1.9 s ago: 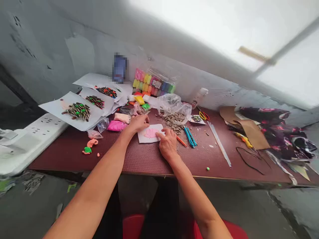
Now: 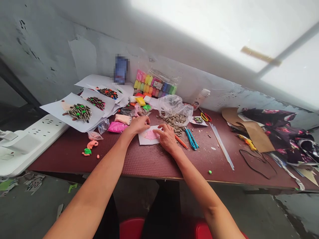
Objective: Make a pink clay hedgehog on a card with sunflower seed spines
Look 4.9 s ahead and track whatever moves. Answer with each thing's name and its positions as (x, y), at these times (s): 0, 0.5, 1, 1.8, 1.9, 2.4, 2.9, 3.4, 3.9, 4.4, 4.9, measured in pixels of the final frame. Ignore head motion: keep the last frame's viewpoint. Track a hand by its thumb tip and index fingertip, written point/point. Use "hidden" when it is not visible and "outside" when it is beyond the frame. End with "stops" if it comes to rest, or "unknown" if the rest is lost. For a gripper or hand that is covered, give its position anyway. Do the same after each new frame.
right hand: (160, 133)/(152, 131) (157, 133)/(149, 131) (160, 134)/(151, 130) (160, 134)/(152, 132) (160, 134)/(152, 132) (160, 134)/(152, 132) (159, 133)/(150, 130) (155, 133)/(146, 130) (152, 134)/(145, 133) (156, 135)/(149, 134) (158, 135)/(151, 134)

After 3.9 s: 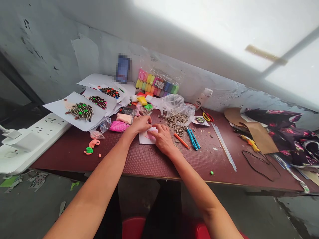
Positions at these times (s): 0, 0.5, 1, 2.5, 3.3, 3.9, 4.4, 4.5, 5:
right hand: (153, 134)/(146, 132) (157, 135)/(151, 134) (159, 135)/(152, 134) (162, 134)/(156, 132) (165, 134)/(158, 131) (161, 136)/(153, 135) (161, 137)/(152, 135) (161, 137)/(152, 136) (164, 135)/(155, 132)

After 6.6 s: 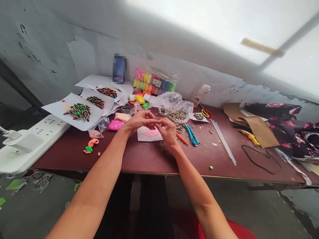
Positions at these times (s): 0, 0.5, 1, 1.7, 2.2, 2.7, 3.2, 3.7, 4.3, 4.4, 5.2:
left hand: (159, 121)/(155, 120) (147, 114)/(149, 114) (145, 114)/(149, 115) (145, 119)/(148, 122) stops
right hand: (155, 123)/(154, 124) (152, 130)/(150, 130) (147, 133)/(146, 133) (155, 134)/(149, 132) (156, 136)/(149, 134) (153, 137)/(144, 135) (152, 137)/(145, 135) (151, 137)/(145, 134) (151, 138)/(146, 137) (151, 138)/(146, 138) (156, 138)/(150, 136)

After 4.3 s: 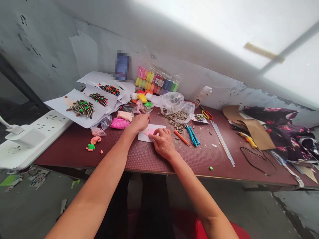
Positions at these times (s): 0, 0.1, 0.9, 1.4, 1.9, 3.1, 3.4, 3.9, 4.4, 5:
left hand: (147, 119)/(149, 120) (147, 119)/(149, 120) (147, 120)/(149, 121) (162, 124)/(160, 121) (165, 126)/(157, 127) (146, 111)/(149, 114) (147, 116)/(148, 118) stops
right hand: (152, 137)/(147, 137) (153, 138)/(147, 137) (158, 138)/(151, 135) (158, 130)/(158, 127) (158, 126)/(158, 128) (148, 134)/(147, 134) (148, 135)/(146, 136) (148, 136)/(146, 136) (149, 135)/(148, 136) (151, 134)/(149, 134)

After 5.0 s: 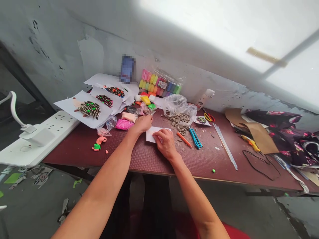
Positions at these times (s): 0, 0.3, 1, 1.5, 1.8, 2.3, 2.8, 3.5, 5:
left hand: (150, 120)/(151, 122) (150, 120)/(151, 122) (150, 125)/(151, 126) stops
right hand: (154, 135)/(152, 136) (160, 136)/(154, 134) (158, 138)/(152, 137) (157, 137)/(153, 136) (158, 138)/(152, 137) (157, 137)/(153, 136) (157, 138)/(153, 136) (158, 141)/(152, 138) (161, 140)/(153, 136)

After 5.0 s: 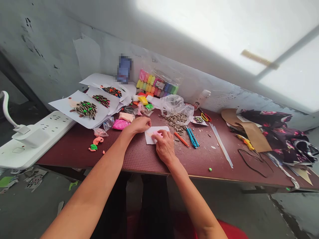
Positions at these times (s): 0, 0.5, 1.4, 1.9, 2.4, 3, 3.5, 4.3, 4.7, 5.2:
left hand: (147, 127)/(149, 127) (147, 126)/(149, 127) (147, 126)/(149, 127) (147, 126)/(149, 127) (147, 126)/(149, 127) (147, 126)/(149, 127) (147, 126)/(149, 126) (147, 138)/(150, 130) stops

